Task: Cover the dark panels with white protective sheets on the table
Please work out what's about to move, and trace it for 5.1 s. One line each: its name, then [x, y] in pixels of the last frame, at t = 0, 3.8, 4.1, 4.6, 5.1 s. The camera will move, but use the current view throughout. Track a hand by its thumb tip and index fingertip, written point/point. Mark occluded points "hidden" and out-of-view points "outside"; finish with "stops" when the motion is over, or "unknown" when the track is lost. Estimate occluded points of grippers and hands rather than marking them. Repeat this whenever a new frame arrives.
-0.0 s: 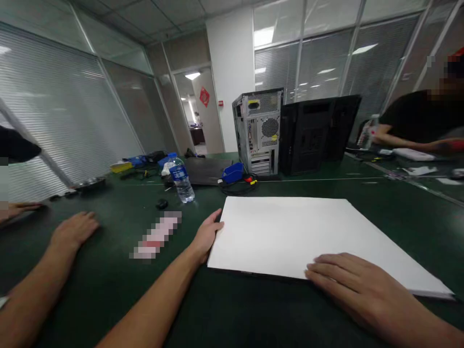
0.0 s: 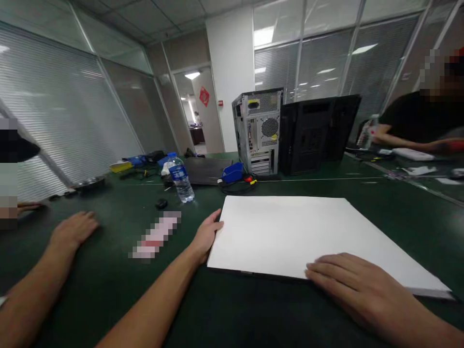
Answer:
black flat display panel: hidden [295, 237] [291, 233] [269, 238] [251, 246]
opaque white sheet: [297, 239] hidden outside [390, 230] [336, 226]

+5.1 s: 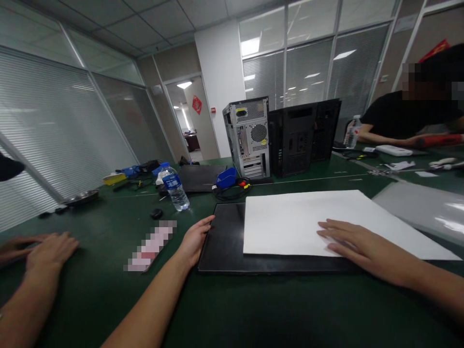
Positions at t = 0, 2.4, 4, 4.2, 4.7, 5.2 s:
opaque white sheet: [323, 224] [282, 236] stops
translucent glossy film sheet: [424, 208] [421, 214] hidden [293, 231] [283, 234] [280, 239]
right hand: [333, 246]/[320, 230] [368, 217]/[378, 212] unknown

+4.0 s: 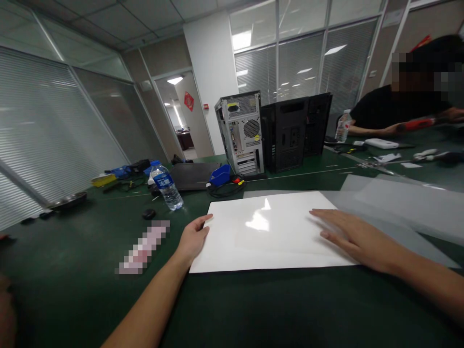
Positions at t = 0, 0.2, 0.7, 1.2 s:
translucent glossy film sheet: hidden [286, 225] [277, 228] [274, 232]
left hand: [213, 229]/[212, 215] [212, 228]/[211, 215] [208, 229]/[202, 214] [208, 229]/[204, 214]

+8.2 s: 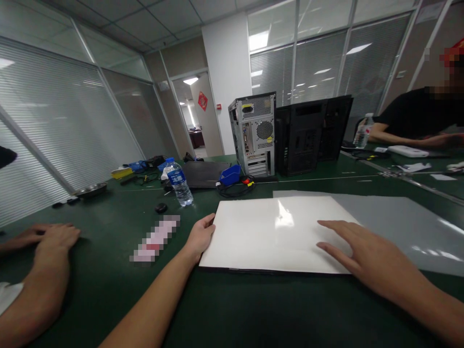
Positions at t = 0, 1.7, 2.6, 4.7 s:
translucent glossy film sheet: [373, 227] [296, 235] [287, 236] hidden
right hand: [326, 242]/[322, 221] [310, 265]/[304, 234] [319, 275]/[301, 244] unknown

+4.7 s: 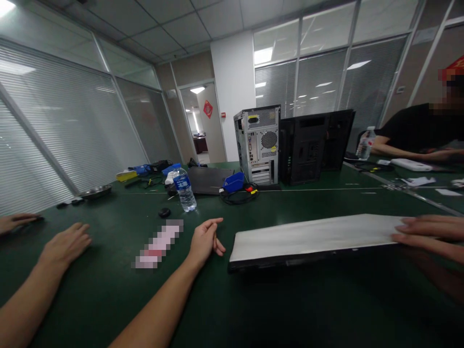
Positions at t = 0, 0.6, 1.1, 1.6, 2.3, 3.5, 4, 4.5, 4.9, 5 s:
black flat display panel: hidden hidden hidden [367, 263] [285, 243] stops
opaque white sheet: hidden hidden hidden outside outside outside [451, 229] outside stops
translucent glossy film sheet: hidden hidden hidden outside [455, 235] [459, 228] [445, 225] [455, 224] outside [455, 224]
left hand: [219, 222]/[223, 220] [227, 228]/[229, 224] [231, 229]/[232, 225] [231, 222]/[239, 225] [220, 232]/[217, 215] [224, 234]/[227, 223] stops

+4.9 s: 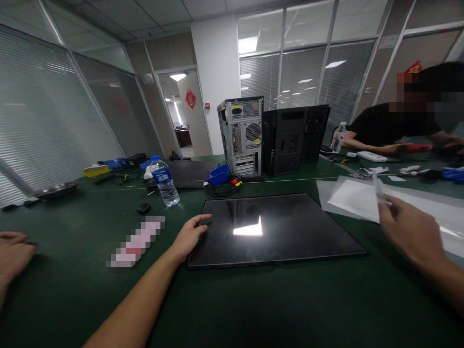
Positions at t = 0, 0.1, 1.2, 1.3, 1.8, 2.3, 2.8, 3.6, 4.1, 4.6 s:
translucent glossy film sheet: hidden hidden [400, 205] [400, 205] [400, 205] [400, 205] [404, 209] [401, 214] [388, 198] [394, 209]
translucent glossy film sheet: [406, 203] [399, 203] [271, 232] [271, 232] [267, 229] stops
right hand: [378, 205]/[379, 199] [372, 205]/[369, 194] [315, 240]/[308, 234] [314, 242]/[308, 234] [316, 243]/[304, 230] unknown

